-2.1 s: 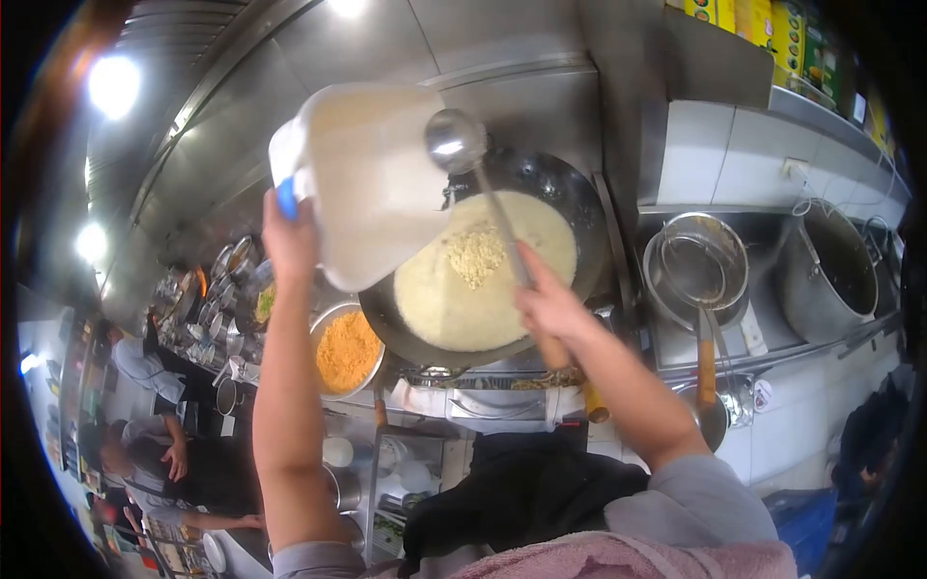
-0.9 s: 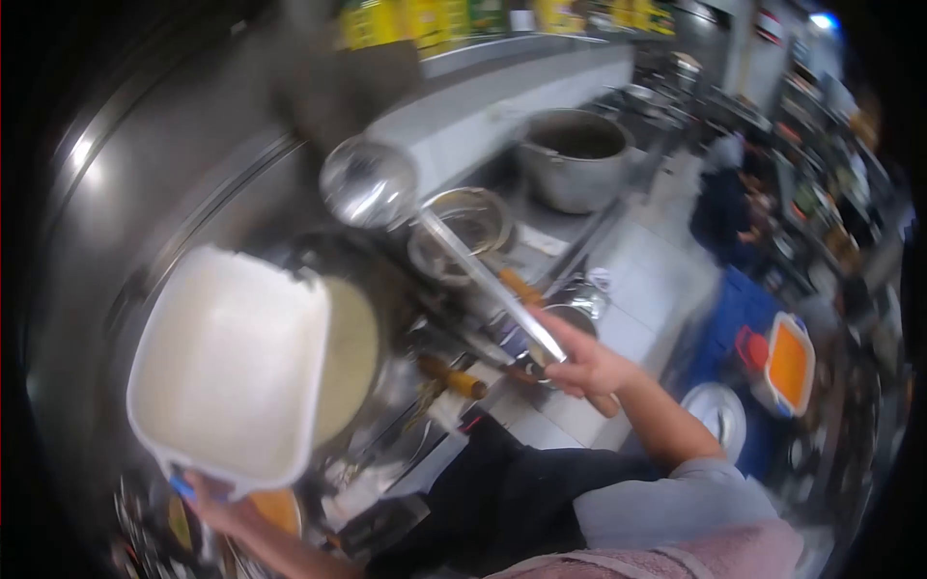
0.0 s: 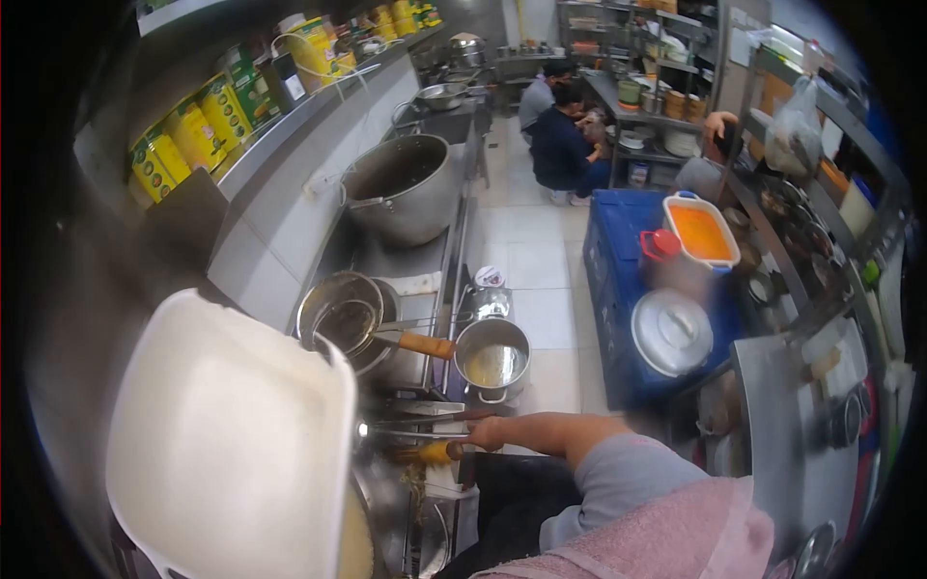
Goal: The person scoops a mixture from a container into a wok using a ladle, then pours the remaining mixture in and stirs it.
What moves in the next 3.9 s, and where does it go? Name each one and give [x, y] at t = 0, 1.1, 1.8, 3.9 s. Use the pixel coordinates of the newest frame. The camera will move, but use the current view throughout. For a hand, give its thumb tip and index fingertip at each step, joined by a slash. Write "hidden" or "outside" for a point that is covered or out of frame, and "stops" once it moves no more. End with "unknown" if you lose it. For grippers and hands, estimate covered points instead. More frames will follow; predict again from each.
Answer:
white plastic tub with blue handle: [232, 441] [791, 385] [797, 438] hidden
left hand: outside/[188, 576] [765, 331]/[760, 342] [777, 370]/[772, 376] [812, 554]/[806, 557]
right hand: [488, 445]/[452, 443] [758, 537]/[764, 522] [719, 575]/[725, 569] [549, 503]/[539, 510]

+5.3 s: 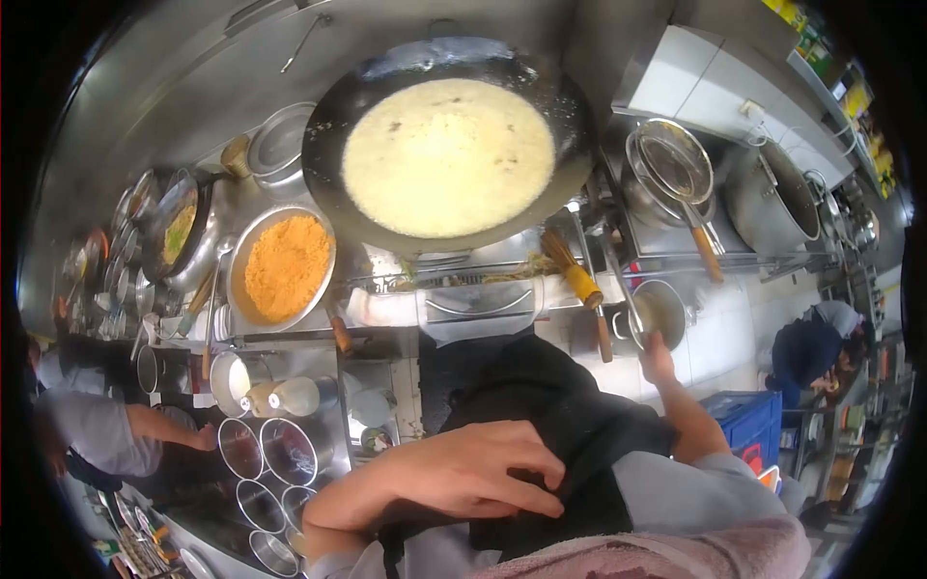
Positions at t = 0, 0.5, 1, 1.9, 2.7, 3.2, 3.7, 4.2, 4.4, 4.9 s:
metal wok spatula with dark handle: [620, 282] [637, 264] [561, 147] [448, 132] [507, 199] [532, 251] [480, 213] [424, 200] [433, 215] [424, 165]
left hand: [520, 507]/[553, 505] [461, 475]/[490, 461] [274, 551]/[305, 550] [389, 460]/[385, 450] [523, 293]/[518, 252] [544, 279]/[551, 256] [393, 212]/[378, 219] [386, 223]/[352, 221] [463, 267]/[444, 267] [443, 226]/[439, 207]
right hand: [645, 354]/[651, 340] [638, 366]/[645, 359] [638, 262]/[636, 220] [487, 158]/[483, 146] [553, 244]/[547, 229] [662, 321]/[633, 305] [653, 449]/[650, 450] [636, 421]/[635, 413] [628, 432]/[626, 422] [621, 453]/[621, 447]

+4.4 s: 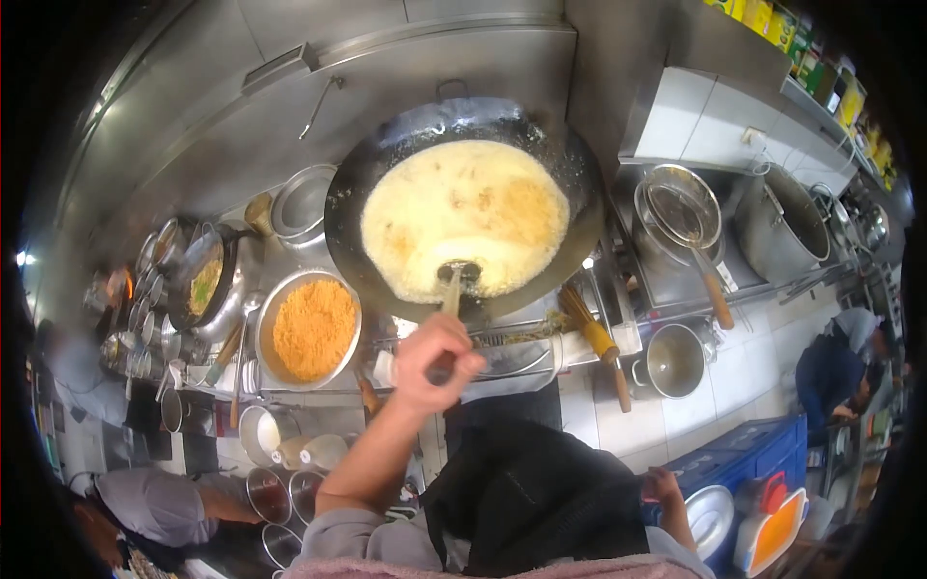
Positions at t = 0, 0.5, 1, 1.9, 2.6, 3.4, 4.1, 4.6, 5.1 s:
metal wok spatula with dark handle: [450, 308] [441, 244] [441, 176] [468, 254] [472, 344] [482, 255] [482, 188] [480, 238] [500, 321]
left hand: [479, 354]/[462, 355] [462, 302]/[457, 284] [453, 208]/[448, 199] [462, 255]/[457, 270] [449, 380]/[441, 394] [457, 264]/[457, 280] [486, 212]/[482, 209] [481, 266]/[477, 262] [513, 355]/[501, 352]
right hand: [648, 476]/[647, 466] [641, 496]/[642, 491] [643, 498]/[643, 490] [665, 467]/[661, 459] [656, 461]/[652, 455] [646, 478]/[646, 467] [639, 491]/[637, 483] [644, 473]/[640, 466] [649, 445]/[644, 436]

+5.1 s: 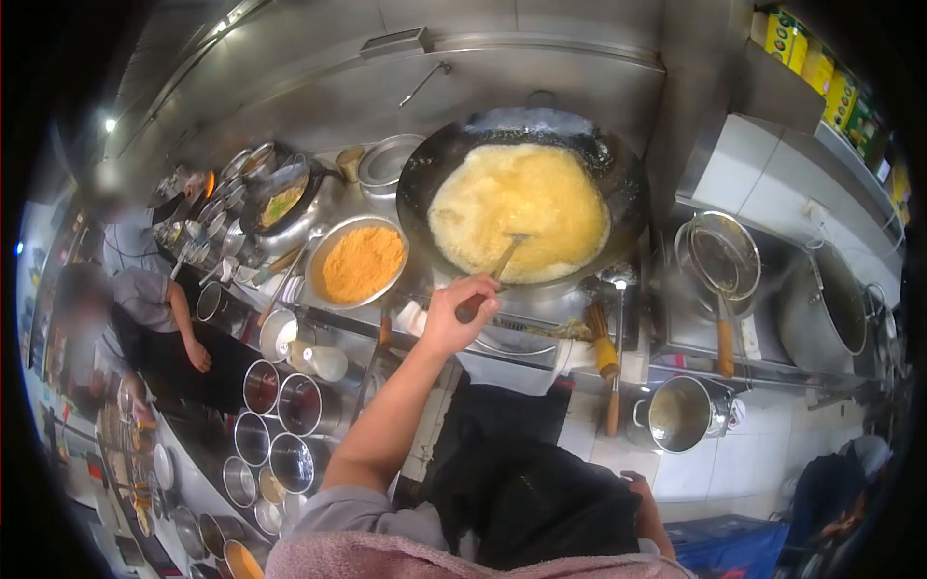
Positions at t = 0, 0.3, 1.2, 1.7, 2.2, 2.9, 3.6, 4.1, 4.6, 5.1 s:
metal wok spatula with dark handle: [497, 269] [489, 289] [429, 214] [467, 166] [508, 153] [517, 220] [497, 270] [512, 222] [535, 174] [521, 179]
left hand: [497, 300]/[490, 297] [488, 325]/[480, 319] [452, 250]/[444, 242] [484, 192]/[480, 186] [522, 152]/[516, 152] [497, 206]/[494, 222] [456, 289]/[448, 304] [489, 220]/[487, 236] [534, 187]/[531, 191] [519, 174]/[516, 186]
right hand: [619, 481]/[619, 471] [622, 481]/[622, 473] [596, 446]/[595, 442] [588, 461]/[591, 452] [565, 514]/[568, 502] [625, 492]/[627, 486] [637, 474]/[637, 467] [617, 474]/[619, 467] [588, 503]/[591, 499] [603, 490]/[607, 486]

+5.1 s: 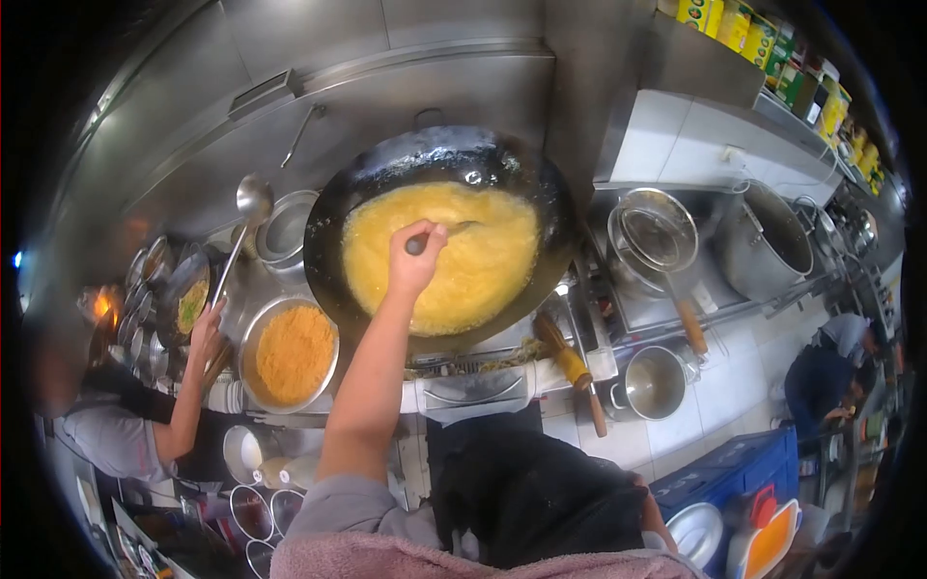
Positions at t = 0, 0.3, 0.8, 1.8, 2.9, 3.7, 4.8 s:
metal wok spatula with dark handle: [445, 232] [429, 267] [415, 330] [374, 344] [391, 291] [425, 220] [497, 336]
left hand: [441, 228]/[440, 241] [412, 249]/[416, 267] [379, 300]/[384, 330] [348, 297]/[348, 328] [387, 287]/[382, 308] [447, 241]/[438, 239] [505, 371]/[499, 375]
right hand: [616, 481]/[616, 474] [619, 476]/[617, 467] [627, 470]/[621, 460] [612, 462]/[607, 451] [614, 473]/[611, 465] [622, 478]/[621, 470] [740, 50]/[739, 44]

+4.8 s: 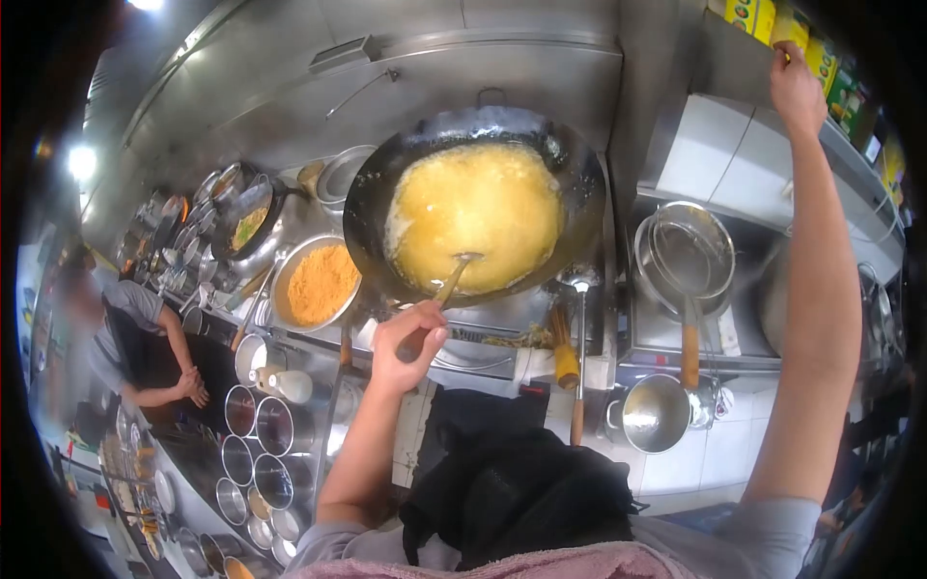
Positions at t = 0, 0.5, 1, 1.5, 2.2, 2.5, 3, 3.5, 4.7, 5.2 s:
metal wok spatula with dark handle: [445, 291] [425, 273] [383, 211] [410, 170] [362, 209] [365, 220] [403, 220] [355, 240] [442, 184] [448, 178]
left hand: [443, 325]/[438, 327] [434, 315]/[422, 316] [389, 225]/[379, 236] [430, 165]/[417, 169] [303, 216]/[306, 236] [315, 217]/[317, 242] [376, 194]/[373, 219] [310, 242]/[312, 262] [447, 210]/[444, 206] [459, 201]/[453, 199]
right hand: [778, 48]/[781, 44] [783, 55]/[786, 51] [793, 63]/[798, 56] [791, 61]/[796, 58] stops

